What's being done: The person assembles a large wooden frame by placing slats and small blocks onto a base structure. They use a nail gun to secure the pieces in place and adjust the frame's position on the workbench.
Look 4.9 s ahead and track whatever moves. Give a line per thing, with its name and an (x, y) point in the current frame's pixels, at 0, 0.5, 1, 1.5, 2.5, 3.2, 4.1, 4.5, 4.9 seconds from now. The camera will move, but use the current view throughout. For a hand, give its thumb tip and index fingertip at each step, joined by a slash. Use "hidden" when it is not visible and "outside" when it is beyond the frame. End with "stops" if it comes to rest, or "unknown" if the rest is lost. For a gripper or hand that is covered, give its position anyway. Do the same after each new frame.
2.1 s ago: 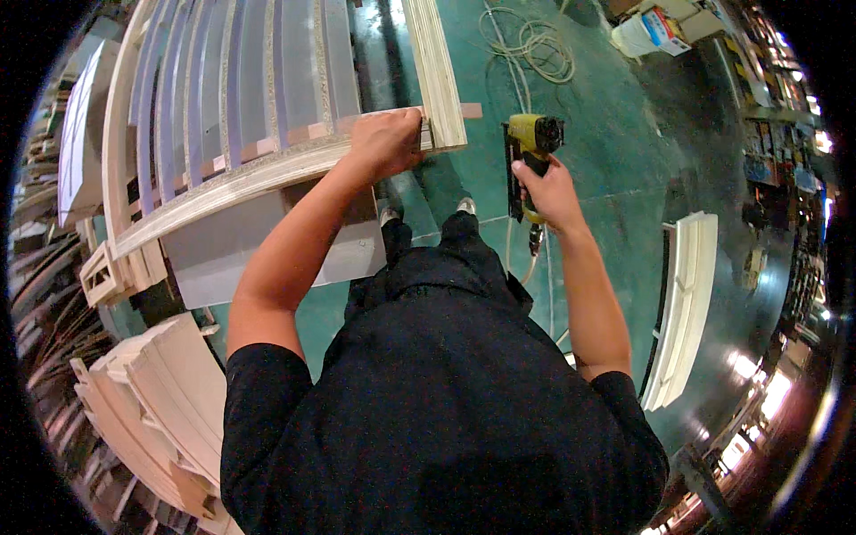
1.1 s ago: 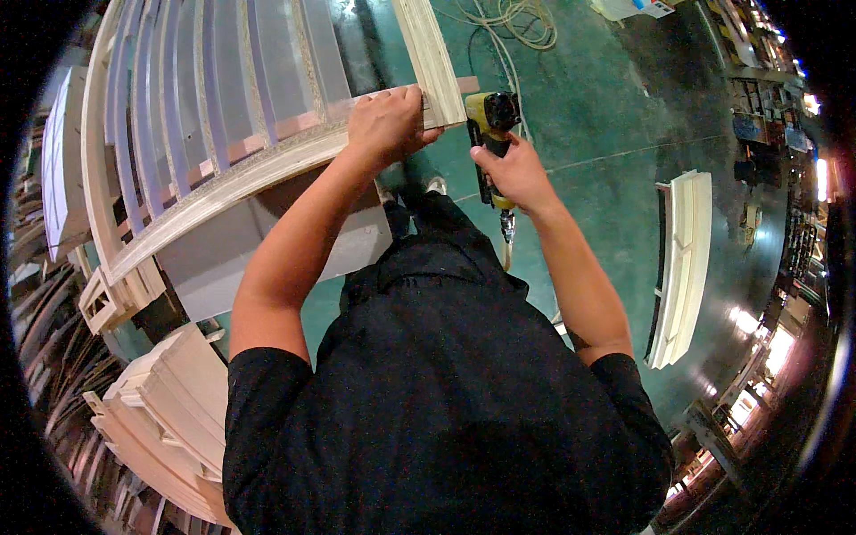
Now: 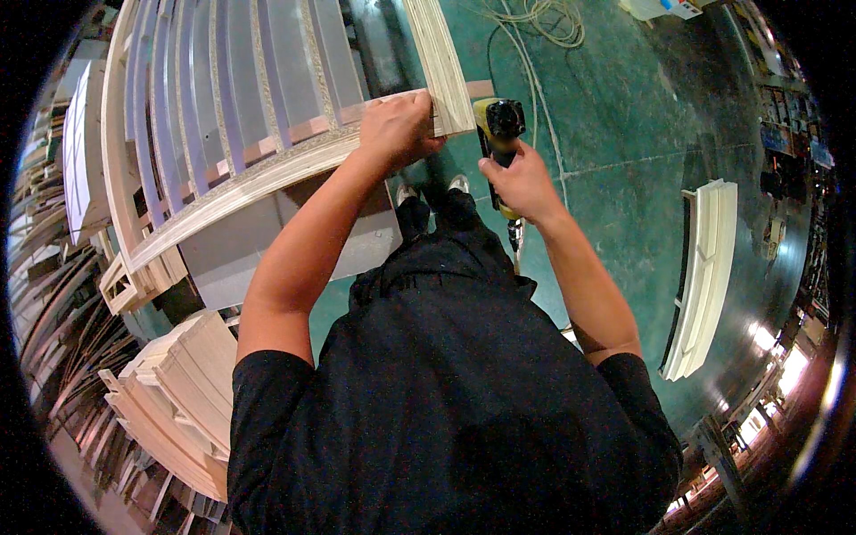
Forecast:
yellow pneumatic nail gun: (500, 135) (501, 123) (500, 130) (531, 158) (482, 150) (485, 156) (487, 157) (484, 155) (484, 170)
left hand: (436, 139)/(421, 110) (435, 139)/(420, 111) (437, 141)/(421, 108) (394, 125)/(459, 70) (416, 121)/(469, 84) (414, 123)/(486, 86) (414, 127)/(475, 82) (409, 130)/(472, 88) (408, 132)/(482, 85)
right hand: (479, 161)/(486, 150) (487, 146)/(495, 134) (477, 147)/(487, 141) (515, 183)/(532, 168) (453, 177)/(460, 161) (453, 179)/(464, 168) (455, 182)/(465, 169) (449, 178)/(461, 171) (457, 194)/(466, 184)

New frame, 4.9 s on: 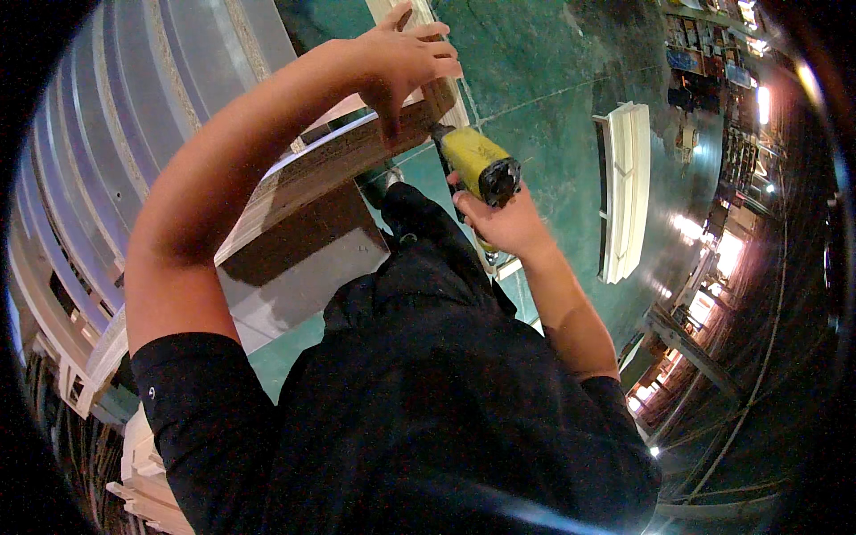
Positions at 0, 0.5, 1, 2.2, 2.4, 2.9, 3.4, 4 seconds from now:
yellow pneumatic nail gun: (476, 166) (476, 160) (474, 158) (446, 250) (434, 249) (344, 296) (297, 323) (189, 378)
left hand: (378, 132)/(458, 70) (376, 136)/(455, 69) (377, 132)/(456, 67) (378, 315)/(375, 310) (325, 337)/(318, 336) (150, 398)/(135, 395) (114, 358)/(85, 355) (112, 375)/(90, 361)
right hand: (455, 197)/(456, 181) (451, 189)/(453, 169) (447, 187)/(452, 174) (445, 264)/(450, 262) (426, 257)/(428, 254) (340, 306)/(344, 303) (283, 328)/(283, 318) (183, 390)/(188, 367)

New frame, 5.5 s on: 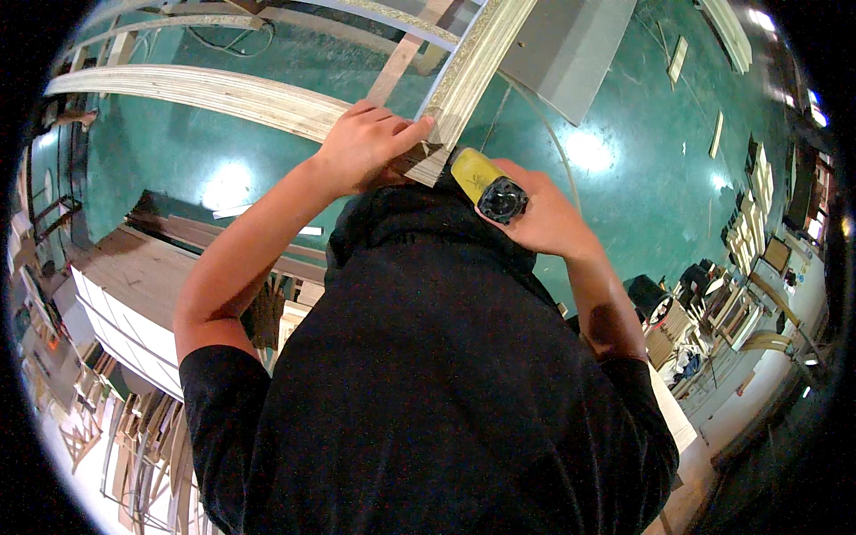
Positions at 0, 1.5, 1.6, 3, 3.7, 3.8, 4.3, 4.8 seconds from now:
yellow pneumatic nail gun: (486, 185) (472, 169) (473, 169) (487, 175) (514, 195) (529, 208) (599, 238) (667, 133)
left hand: (399, 156)/(429, 121) (408, 157)/(451, 115) (407, 158)/(449, 116) (401, 164)/(455, 109) (404, 157)/(456, 105) (407, 167)/(456, 107) (378, 109)/(373, 63) (659, 108)/(652, 105)
right hand: (483, 211)/(478, 173) (471, 201)/(473, 156) (469, 201)/(471, 156) (488, 198)/(485, 164) (514, 216)/(508, 183) (532, 223)/(524, 196) (604, 248)/(601, 235) (668, 144)/(667, 133)

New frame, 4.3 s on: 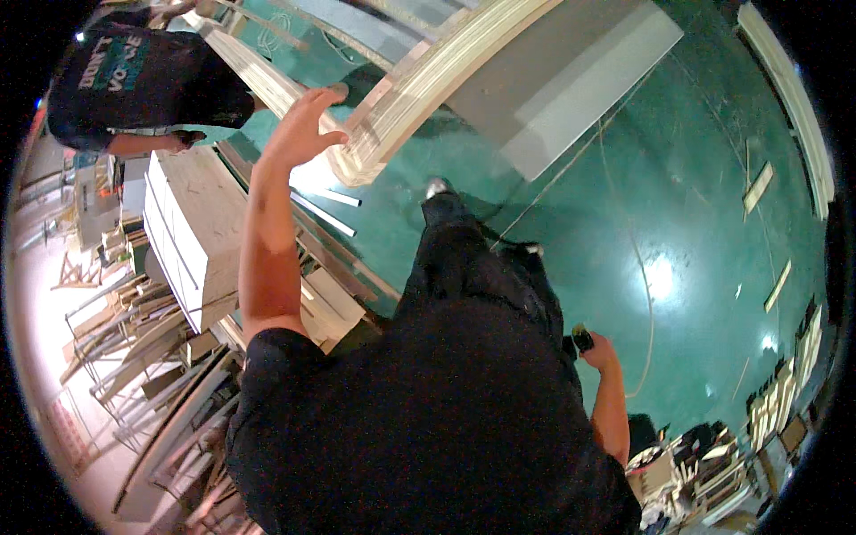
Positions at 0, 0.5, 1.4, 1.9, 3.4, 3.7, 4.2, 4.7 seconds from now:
yellow pneumatic nail gun: (580, 341) (701, 249) (753, 99) (732, 37) hidden outside outside outside
left hand: (337, 128)/(339, 95) (648, 185)/(641, 182) (777, 118)/(777, 122) unknown
right hand: (581, 353)/(585, 339) (699, 263)/(703, 251) (753, 107)/(752, 103) (731, 42)/(731, 43) outside outside outside outside

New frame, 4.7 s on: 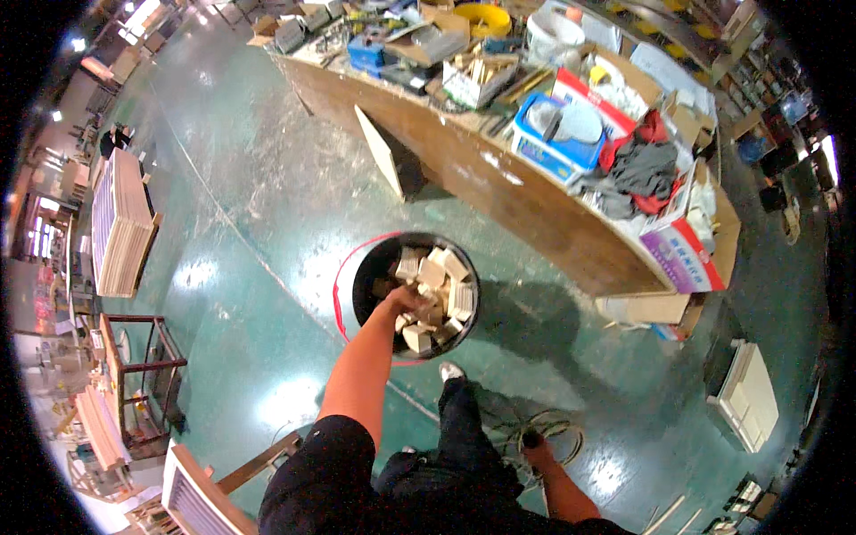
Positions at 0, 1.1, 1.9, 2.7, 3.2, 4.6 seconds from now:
yellow pneumatic nail gun: (531, 439) (544, 421) hidden (363, 482) (391, 470) (406, 482)
small plywood block: hidden (405, 300) outside outside outside outside
small plywood block: hidden (395, 299) outside outside outside hidden
left hand: (428, 308)/(423, 297) (415, 315)/(399, 305) outside outside outside outside
right hand: (522, 448)/(524, 439) (536, 434)/(545, 429) (446, 402)/(439, 397) (370, 486)/(371, 483) (404, 478)/(396, 471) (416, 489)/(407, 480)

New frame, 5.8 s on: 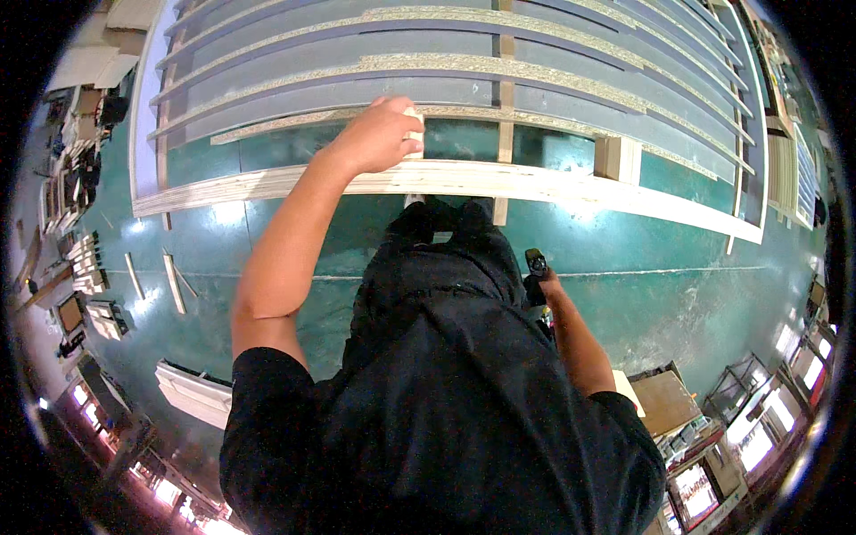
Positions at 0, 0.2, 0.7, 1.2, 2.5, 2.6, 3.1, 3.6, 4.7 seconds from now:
yellow pneumatic nail gun: (535, 270) (526, 274) (536, 279) (527, 281) (544, 225) (528, 198) (443, 163) (432, 158) (454, 164)
left hand: (416, 145)/(416, 129) (422, 150)/(428, 120) (383, 134)/(426, 120) (387, 133)/(422, 139) (380, 193)/(422, 131) (380, 189)/(420, 132) (388, 193)/(425, 121) stops
right hand: (528, 278)/(530, 268) (517, 278)/(519, 270) (524, 288)/(527, 280) (522, 282)/(522, 275) (526, 260)/(535, 231) (520, 236)/(534, 199) (454, 194)/(445, 149) (441, 194)/(442, 160) (464, 197)/(460, 156)

